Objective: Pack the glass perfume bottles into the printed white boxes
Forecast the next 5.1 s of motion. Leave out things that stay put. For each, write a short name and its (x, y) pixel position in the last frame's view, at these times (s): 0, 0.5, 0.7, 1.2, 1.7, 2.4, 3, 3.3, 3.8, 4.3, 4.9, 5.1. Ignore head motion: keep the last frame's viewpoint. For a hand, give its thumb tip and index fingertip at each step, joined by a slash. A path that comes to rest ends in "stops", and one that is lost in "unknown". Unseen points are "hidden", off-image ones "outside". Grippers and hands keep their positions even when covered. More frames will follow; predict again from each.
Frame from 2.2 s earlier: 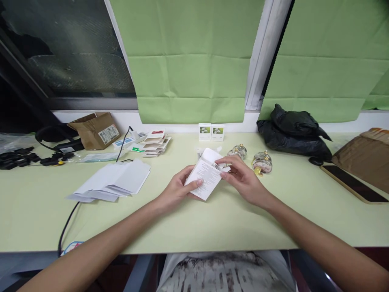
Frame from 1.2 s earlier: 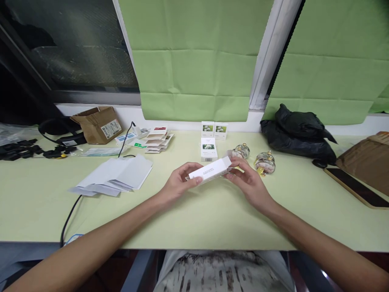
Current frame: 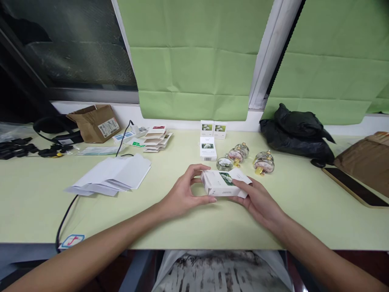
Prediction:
white printed perfume box: (224, 183) (225, 185) (225, 186) (225, 186) (226, 181) (227, 181) (229, 181) (230, 182) (229, 181) (229, 179) stops
left hand: (215, 200)/(211, 172) (212, 192)/(218, 175) (212, 193)/(219, 178) (215, 198)/(216, 179) (214, 187)/(209, 167) (213, 176)/(208, 172) (215, 176)/(210, 178) (216, 181)/(212, 181) (215, 178)/(211, 174) (211, 176)/(214, 175) (211, 179)/(213, 178) (211, 179)/(213, 180)
right hand: (233, 179)/(230, 174) (233, 178)/(229, 176) (233, 179)/(228, 177) (234, 178)/(230, 177) (236, 176)/(235, 174) (236, 177)/(236, 175) (237, 178)/(236, 174) (239, 178)/(237, 174) (238, 177)/(238, 175) (239, 176)/(239, 174) (240, 176)/(242, 170) (239, 178)/(242, 170)

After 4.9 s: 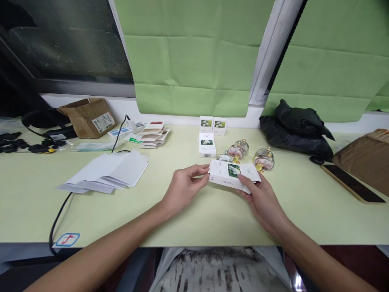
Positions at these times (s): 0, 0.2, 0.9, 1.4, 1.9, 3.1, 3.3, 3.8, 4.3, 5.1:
white printed perfume box: (231, 174) (231, 175) (229, 172) (230, 173) (227, 175) (227, 177) (227, 177) (224, 172) (215, 171) (210, 165)
left hand: (210, 176)/(213, 175) (210, 176)/(212, 177) (207, 167)/(206, 169) (220, 179)/(210, 159) (230, 181)/(212, 159) (223, 176)/(221, 169) (221, 175)/(221, 171) (221, 191)/(217, 163) (216, 193)/(220, 168) (211, 183)/(214, 173)
right hand: (240, 173)/(242, 167) (239, 175)/(242, 167) (240, 175)/(241, 166) (245, 173)/(241, 165) (241, 176)/(235, 167) (243, 174)/(235, 169) (243, 173)/(237, 169) (237, 170)/(233, 163) (226, 182)/(216, 172) (219, 166)/(223, 173)

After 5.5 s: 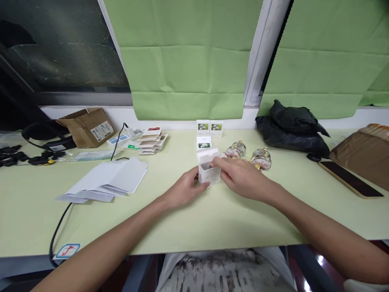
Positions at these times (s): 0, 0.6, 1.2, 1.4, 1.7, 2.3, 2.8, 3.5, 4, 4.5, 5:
white printed perfume box: (208, 168) (208, 168) (198, 165) (190, 162) (177, 154) (177, 154) (177, 154) (201, 172) stops
left hand: (210, 183)/(212, 174) (209, 181)/(208, 174) (200, 177)/(197, 168) (193, 171)/(189, 165) (182, 164)/(178, 158) (181, 163)/(176, 155) (182, 162)/(175, 154) (202, 178)/(200, 168) (198, 178)/(185, 163) (196, 177)/(198, 167) (193, 171)/(198, 167)
right hand: (224, 172)/(217, 174) (224, 171)/(211, 170) (233, 155)/(228, 150) (232, 155)/(230, 151) (223, 162)/(225, 159) (222, 165)/(224, 152) (223, 166)/(224, 157) (210, 175)/(210, 157) (214, 174)/(209, 170) (217, 171)/(209, 169) (215, 172)/(216, 165)

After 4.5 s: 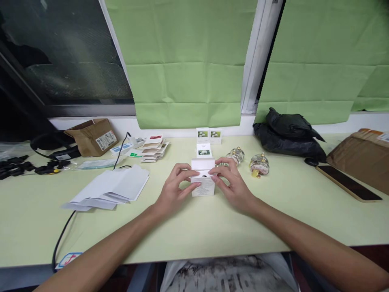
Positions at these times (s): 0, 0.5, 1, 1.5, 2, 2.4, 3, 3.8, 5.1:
white printed perfume box: (203, 179) (203, 180) (203, 180) (203, 184) (204, 183) (204, 183) (204, 183) (203, 182) (176, 159)
left hand: (197, 183)/(198, 173) (194, 177)/(198, 173) (195, 178)/(198, 176) (193, 179)/(195, 171) (194, 179)/(198, 176) (195, 179)/(197, 177) (195, 176)/(198, 176) (198, 184)/(197, 178) (176, 162)/(170, 159)
right hand: (216, 177)/(209, 175) (215, 178)/(215, 171) (215, 177)/(211, 178) (214, 178)/(209, 176) (215, 176)/(208, 176) (215, 176)/(208, 175) (216, 176)/(206, 175) (215, 181)/(206, 175) (208, 191)/(203, 180)

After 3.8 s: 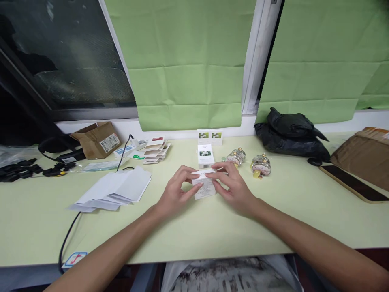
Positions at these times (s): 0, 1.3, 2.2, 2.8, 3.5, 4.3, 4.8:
white printed perfume box: (204, 183) (178, 160) (177, 158) stops
white printed perfume box: (205, 155) (205, 155) (205, 155) (205, 155) (206, 155) (198, 170) (199, 177)
left hand: (199, 185)/(199, 179) (178, 164)/(172, 161) (177, 163)/(172, 157) (197, 178)/(202, 165) (201, 180)/(204, 164) (204, 184)/(196, 176) (199, 187)/(200, 171)
right hand: (216, 182)/(207, 176) (210, 191)/(205, 181) (210, 194)/(205, 190) (221, 175)/(218, 177) (230, 173)/(228, 157) (224, 171)/(225, 169) (222, 173)/(225, 170)

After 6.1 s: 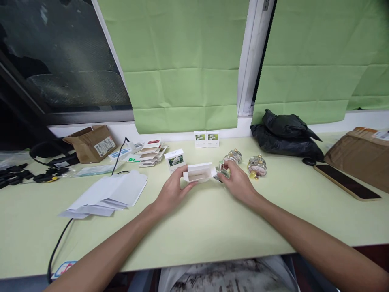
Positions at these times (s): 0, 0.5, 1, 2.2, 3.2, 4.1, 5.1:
white printed perfume box: (199, 172) (203, 165) (207, 164) (200, 170) (200, 170) hidden hidden
folded white paper sheets: (122, 189) (122, 189) (122, 189) (122, 189) (147, 162) (201, 178) (204, 172)
left hand: (193, 182)/(189, 169) (199, 176)/(200, 164) (213, 168)/(202, 163) (186, 170)/(181, 171) (144, 165)/(140, 156) (196, 173)/(203, 178) (194, 173)/(202, 174)
right hand: (221, 173)/(222, 170) (221, 173)/(222, 170) (221, 173)/(222, 170) (222, 174)/(223, 171) (222, 172)/(225, 162) (222, 170)/(214, 173) (213, 182)/(214, 172)

